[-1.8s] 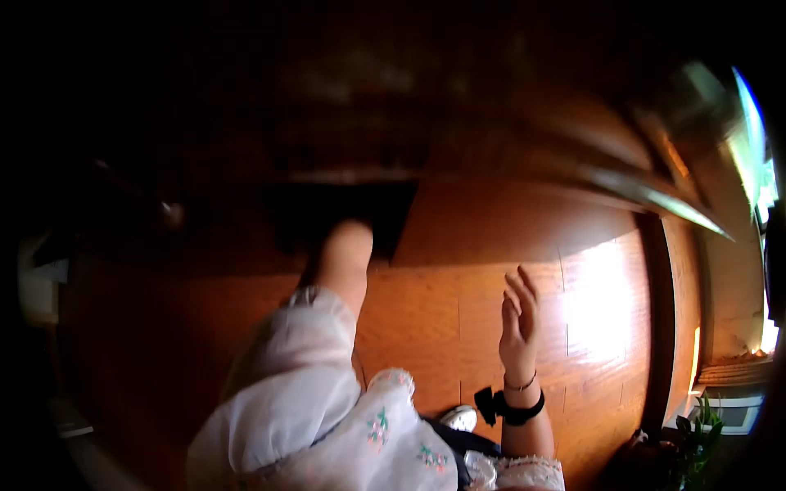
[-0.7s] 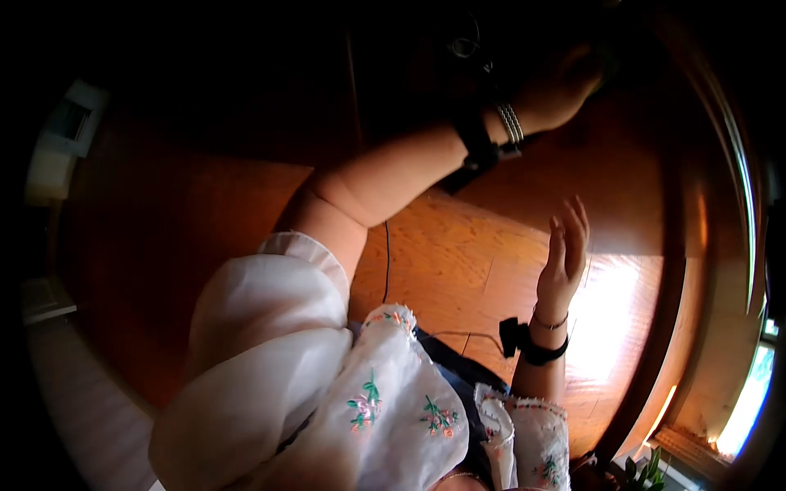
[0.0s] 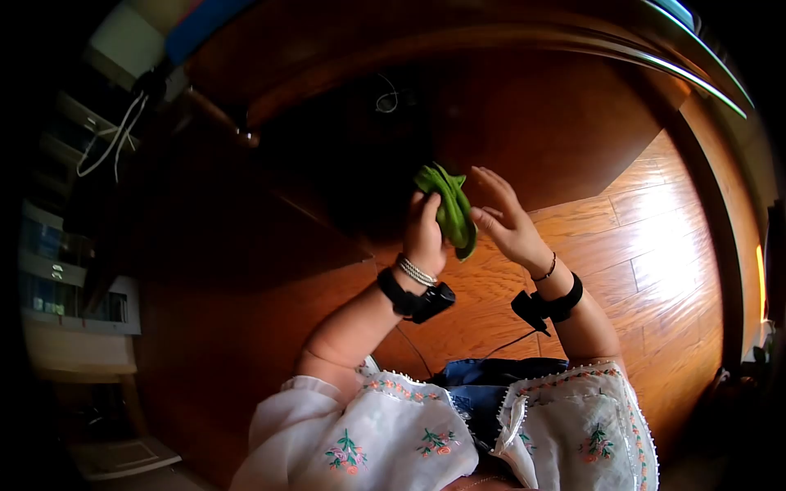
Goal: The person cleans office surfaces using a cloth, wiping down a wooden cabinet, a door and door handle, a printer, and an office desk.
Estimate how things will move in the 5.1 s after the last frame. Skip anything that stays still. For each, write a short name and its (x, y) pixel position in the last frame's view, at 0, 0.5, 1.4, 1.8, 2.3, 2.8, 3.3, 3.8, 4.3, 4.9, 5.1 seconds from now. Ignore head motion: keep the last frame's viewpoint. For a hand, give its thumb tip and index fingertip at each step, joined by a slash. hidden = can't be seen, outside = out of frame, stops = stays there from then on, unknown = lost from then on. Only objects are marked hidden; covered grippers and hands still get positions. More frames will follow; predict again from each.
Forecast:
green cleaning cloth: (450, 209) (468, 94) (562, 140) (546, 208) (595, 187) (514, 218) (588, 198) (565, 208) (517, 214) (521, 232) (526, 241)
left hand: (437, 190)/(443, 176) (487, 133)/(475, 98) (563, 169)/(567, 155) (546, 214)/(556, 208) (588, 202)/(597, 198) (514, 229)/(524, 221) (578, 215)/(591, 207) (546, 226)/(549, 219) (511, 229)/(515, 227) (507, 248)/(514, 236) (519, 258)/(515, 245)
right hand: (468, 221)/(472, 172) (484, 133)/(494, 103) (562, 174)/(576, 160) (551, 210)/(549, 207) (589, 199)/(588, 198) (524, 221)/(513, 221) (592, 200)/(591, 193) (565, 204)/(561, 200) (502, 210)/(499, 204) (532, 242)/(524, 228) (538, 231)/(521, 230)

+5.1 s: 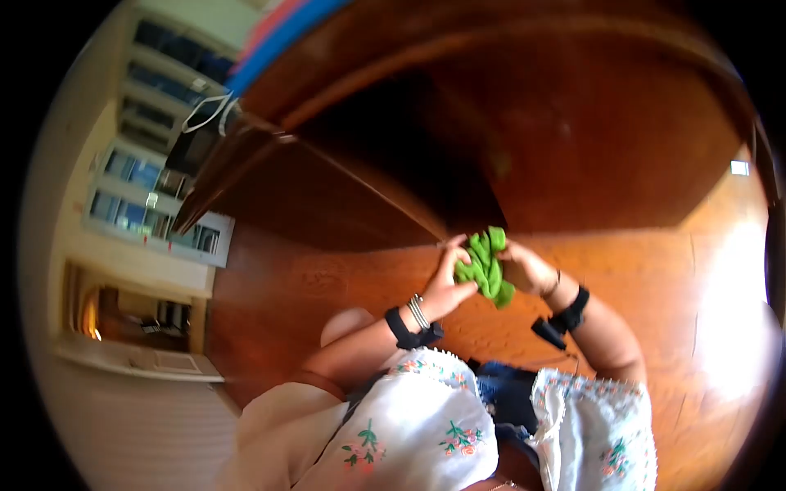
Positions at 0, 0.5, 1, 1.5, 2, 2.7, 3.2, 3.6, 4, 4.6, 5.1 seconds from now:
green cleaning cloth: (485, 266) (474, 266) (499, 252) (382, 260) (109, 211) (206, 157) (196, 196) (120, 261) (107, 315) (106, 308) (113, 327)
left hand: (477, 286)/(470, 270) (460, 262)/(469, 244) (487, 243)/(488, 241) (374, 249)/(393, 249) (107, 188)/(137, 167) (202, 183)/(212, 155) (183, 219)/(195, 203) (122, 273)/(123, 262) (99, 319)/(98, 313) (103, 324)/(105, 327) (113, 333)/(115, 337)
right hand: (498, 255)/(481, 251) (477, 272)/(483, 261) (336, 231)/(294, 157) (292, 229)/(295, 150) (121, 173)/(146, 143) (194, 167)/(207, 135) (199, 202)/(201, 191) (117, 254)/(119, 250) (106, 302)/(121, 305) (102, 303)/(108, 309) (108, 323)/(113, 328)

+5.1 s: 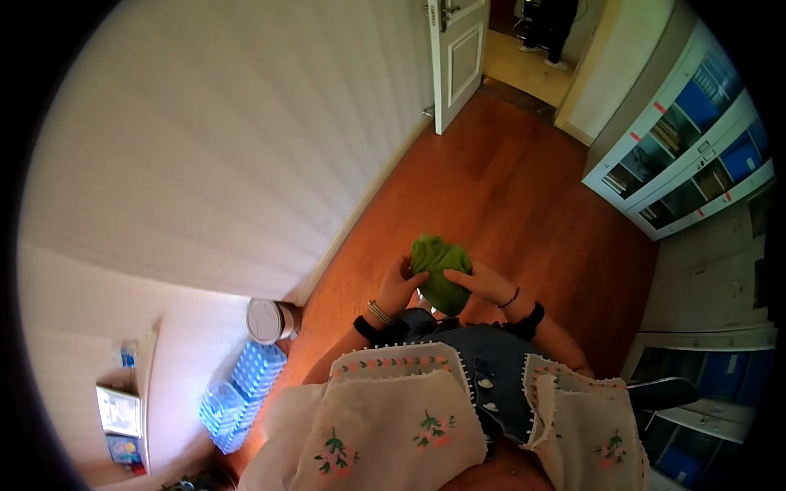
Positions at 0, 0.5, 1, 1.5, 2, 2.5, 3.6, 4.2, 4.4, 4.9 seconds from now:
green cleaning cloth: (441, 270) (467, 140) (511, 76) (467, 50) outside (433, 33) (422, 21) (442, 69) (438, 47) (441, 51)
white door with metal handle: (459, 43) (459, 43) (459, 43) (459, 43) (459, 43) (459, 43) (437, 6) (443, 14) stops
left hand: (427, 272)/(422, 253) (459, 129)/(451, 122) (506, 83)/(498, 70) (455, 55)/(447, 50) outside (433, 38)/(429, 36) (429, 16)/(423, 14) (435, 68)/(433, 69) (435, 43)/(431, 44) (440, 50)/(433, 49)
right hand: (449, 270)/(441, 261) (495, 129)/(488, 133) (512, 67)/(506, 71) (472, 36)/(469, 41) outside (435, 22)/(431, 23) (442, 20)/(441, 16) (451, 22)/(448, 18) stops

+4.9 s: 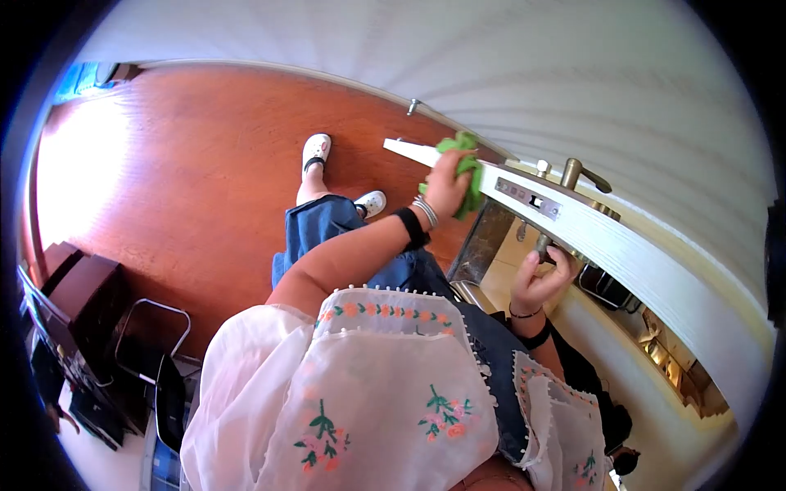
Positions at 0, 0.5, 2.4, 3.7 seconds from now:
green cleaning cloth: (459, 172) (530, 134) hidden (66, 366)
white door with metal handle: (571, 228) (580, 242) hidden hidden
left hand: (465, 170)/(471, 150) (528, 147)/(544, 131) unknown
right hand: (533, 251)/(552, 245) (543, 259)/(551, 243) outside (56, 298)/(48, 285)

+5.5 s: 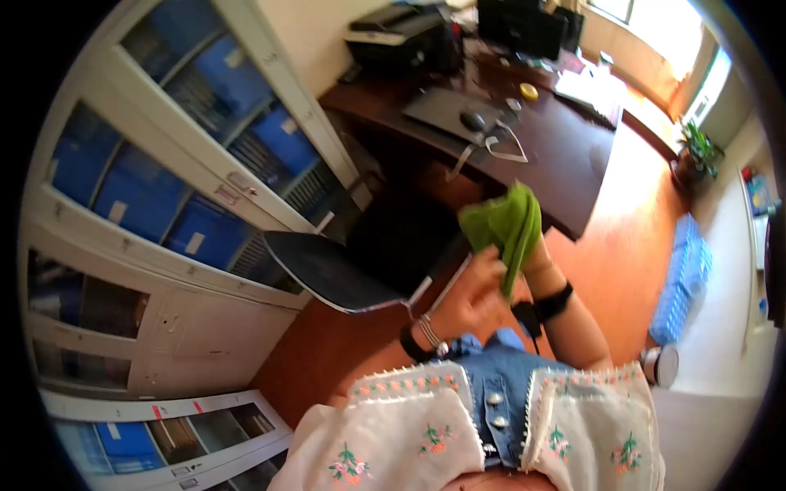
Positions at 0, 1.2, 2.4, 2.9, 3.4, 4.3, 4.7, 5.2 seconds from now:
green cleaning cloth: (505, 231) (480, 246) (410, 331) (376, 402) (390, 310) (361, 75) (384, 42) (389, 8)
black office chair: (378, 252) (363, 251) (344, 303) (319, 367) (316, 348) (234, 184) hidden hidden
left hand: (483, 281)/(488, 251) (323, 283)/(298, 289) (299, 381)/(295, 376) (283, 459)/(273, 452) (280, 422)/(257, 423) (336, 75)/(338, 75) (362, 42)/(367, 43) (368, 5)/(373, 4)
right hand: (505, 197)/(492, 187) (472, 230)/(462, 239) (406, 318)/(399, 330) (372, 388)/(368, 398) (376, 297)/(376, 313) (363, 54)/(359, 59) (394, 27)/(390, 34) outside/(394, 1)

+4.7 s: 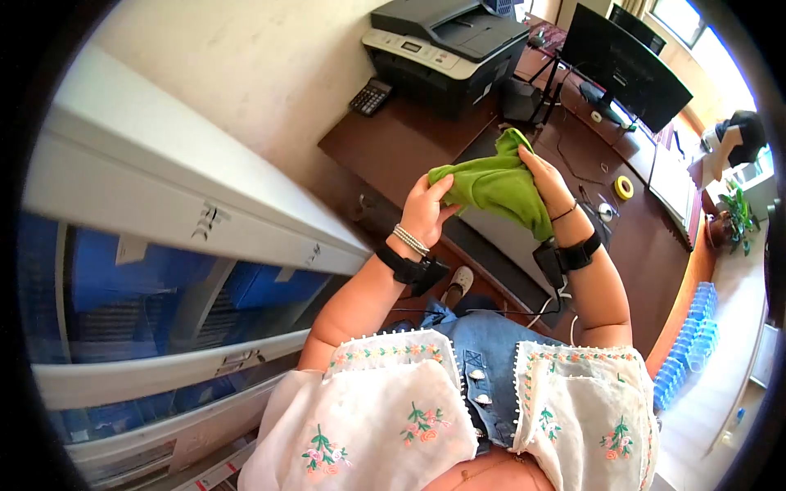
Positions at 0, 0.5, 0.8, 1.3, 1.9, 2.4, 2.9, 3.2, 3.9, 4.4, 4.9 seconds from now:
green cleaning cloth: (496, 184) (491, 48) (470, 14) (464, 26) (476, 34) (461, 26) (491, 39) (479, 16) (482, 29) (508, 23) (465, 9)
left hand: (449, 172)/(457, 167) (449, 30)/(458, 30) (436, 11)/(431, 9) (458, 36)/(455, 35) (466, 27)/(458, 15) (455, 38)/(445, 21) (472, 47)/(473, 32) (460, 39)/(460, 29) (456, 44)/(457, 35) (447, 44)/(448, 35) (439, 38)/(430, 24)
right hand: (523, 148)/(507, 154) (507, 25)/(499, 30) (479, 3)/(480, 3) (460, 35)/(454, 33) (473, 23)/(464, 18) (449, 31)/(446, 28) (492, 30)/(483, 27) (465, 25)/(472, 21) (491, 38)/(485, 27) (504, 25)/(502, 16) outside

